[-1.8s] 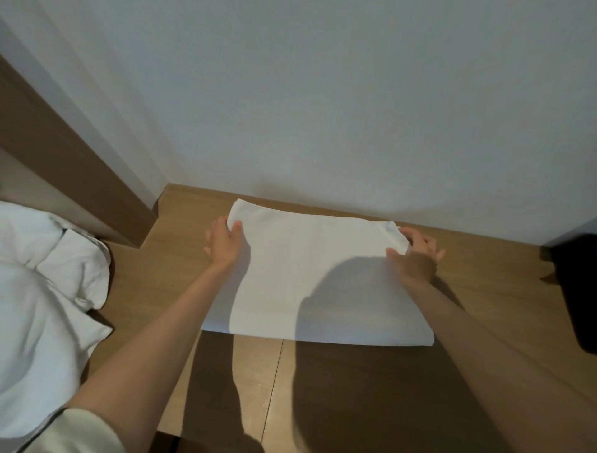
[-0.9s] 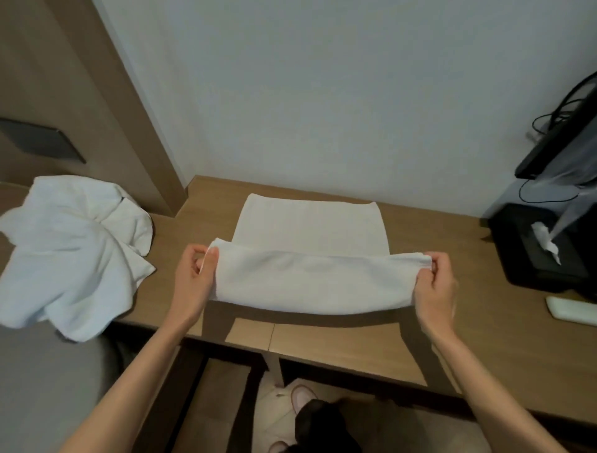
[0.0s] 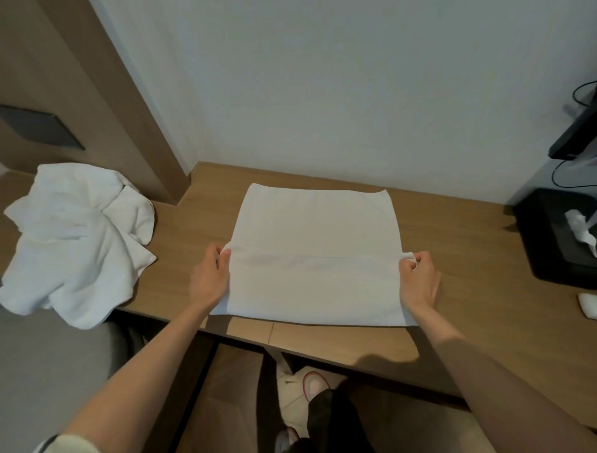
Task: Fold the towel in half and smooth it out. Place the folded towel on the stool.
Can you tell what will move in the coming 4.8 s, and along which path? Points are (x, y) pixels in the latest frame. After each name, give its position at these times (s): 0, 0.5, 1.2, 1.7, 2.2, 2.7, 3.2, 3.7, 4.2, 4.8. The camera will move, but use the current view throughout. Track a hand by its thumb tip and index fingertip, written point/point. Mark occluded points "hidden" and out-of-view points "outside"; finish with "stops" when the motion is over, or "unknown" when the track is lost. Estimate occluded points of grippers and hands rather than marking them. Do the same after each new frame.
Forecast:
left hand: (227, 249)/(225, 257) (229, 249)/(227, 260) (235, 243)/(231, 246) (299, 271)/(295, 248) (267, 309)/(259, 262) (214, 314)/(250, 282) (208, 245)/(206, 236) (244, 210)/(242, 215) (248, 227)/(235, 236) (240, 239)/(227, 240)
right hand: (411, 263)/(407, 266) (387, 255)/(399, 267) (389, 249)/(401, 254) (322, 275)/(327, 249) (351, 312)/(358, 270) (398, 329)/(364, 287) (423, 273)/(430, 257) (412, 249)/(415, 249) (410, 246)/(418, 255) (399, 251)/(412, 243)

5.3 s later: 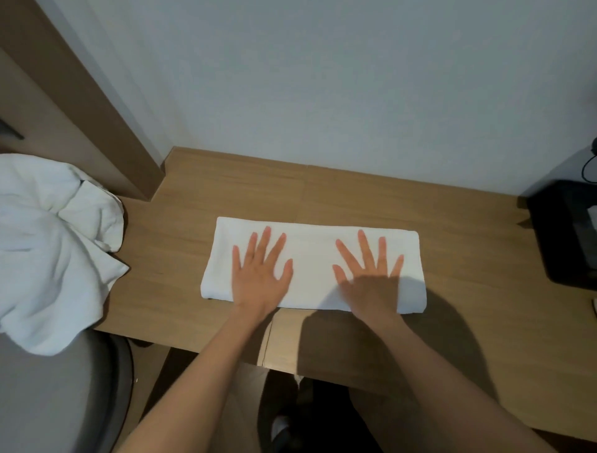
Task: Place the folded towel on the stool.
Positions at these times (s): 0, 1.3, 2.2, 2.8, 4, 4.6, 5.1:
white towel: (314, 266) (292, 266) outside outside outside outside outside
left hand: (287, 259)/(281, 231) (194, 247)/(181, 242) outside outside outside outside outside
right hand: (339, 266)/(346, 236) (383, 227)/(389, 205) (22, 374)/(22, 331) outside outside outside outside

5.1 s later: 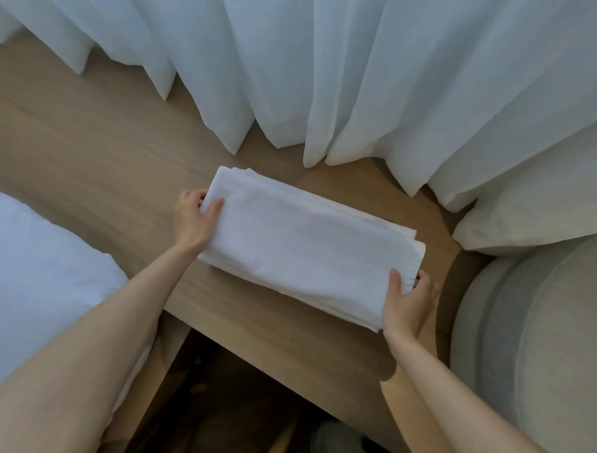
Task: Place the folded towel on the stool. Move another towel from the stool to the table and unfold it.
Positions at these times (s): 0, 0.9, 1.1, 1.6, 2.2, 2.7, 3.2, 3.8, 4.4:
white towel: (308, 246) (305, 244) (310, 240) (305, 245) (300, 243) (303, 243) (298, 229) stops
left hand: (219, 199)/(212, 197) (210, 202)/(205, 214) (211, 188)/(200, 205) (208, 205)/(199, 213) (275, 215)/(258, 184) (282, 226)/(273, 198) (447, 299)/(457, 249) unknown
right hand: (395, 270)/(411, 272) (393, 273)/(393, 287) (412, 266)/(398, 287) (407, 281)/(400, 295) (332, 256)/(352, 224) (350, 255)/(358, 223) (530, 340)/(538, 292) unknown

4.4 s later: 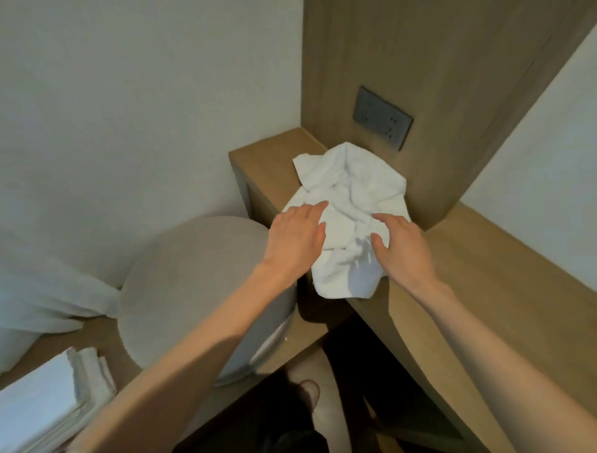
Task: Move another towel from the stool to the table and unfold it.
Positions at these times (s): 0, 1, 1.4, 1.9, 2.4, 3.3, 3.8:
white towel: (347, 229) (367, 222) (521, 208) outside outside outside outside
left hand: (322, 220)/(323, 197) (372, 179)/(372, 181) (510, 157)/(508, 154) outside/(585, 407) (556, 383)/(552, 368) outside outside/(596, 265)
right hand: (374, 232)/(375, 213) (380, 199)/(401, 186) (561, 181)/(584, 168) outside outside outside outside

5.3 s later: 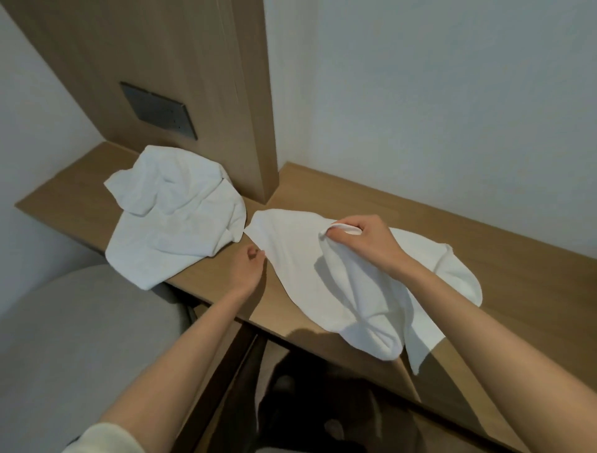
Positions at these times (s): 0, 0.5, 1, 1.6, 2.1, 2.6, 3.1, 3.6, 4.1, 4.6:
white towel: (364, 285) (347, 275) (330, 262) (387, 246) (424, 266) (430, 285) (411, 296) (403, 284) (361, 276) (360, 436)
left hand: (262, 251)/(260, 248) (262, 231)/(251, 221) (274, 186)/(274, 182) (392, 150)/(398, 160) (445, 170)/(455, 173) (462, 186)/(458, 195) (415, 191)/(421, 195) (259, 220)/(271, 224) (206, 134)/(223, 115) (183, 207)/(198, 193)
right hand: (327, 231)/(323, 235) (300, 223)/(297, 226) (302, 206)/(301, 202) (410, 147)/(419, 148) (456, 179)/(468, 156) (486, 185)/(476, 172) (453, 183)/(450, 178) outside outside unknown

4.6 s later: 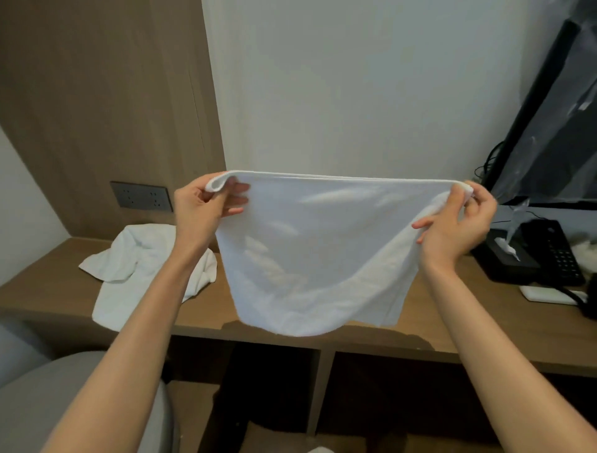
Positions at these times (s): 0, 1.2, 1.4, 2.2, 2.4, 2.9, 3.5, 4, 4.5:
white towel: (317, 250) (332, 293) (331, 289) (332, 278) (328, 278) (329, 276) (331, 276) (333, 274) (335, 282)
left hand: (233, 182)/(237, 177) (276, 231)/(278, 238) (278, 232)/(280, 238) (342, 253)/(339, 243) (351, 272)/(348, 261) (356, 285)/(346, 270) (350, 297)/(343, 281) (337, 275)/(335, 261) (327, 248)/(324, 237)
right hand: (464, 187)/(462, 189) (379, 231)/(382, 232) (374, 231)/(377, 232) (381, 252)/(380, 249) (386, 277)/(388, 278) (393, 306)/(401, 312) (391, 310)/(396, 316) (376, 289)/(377, 277) (345, 256)/(342, 242)

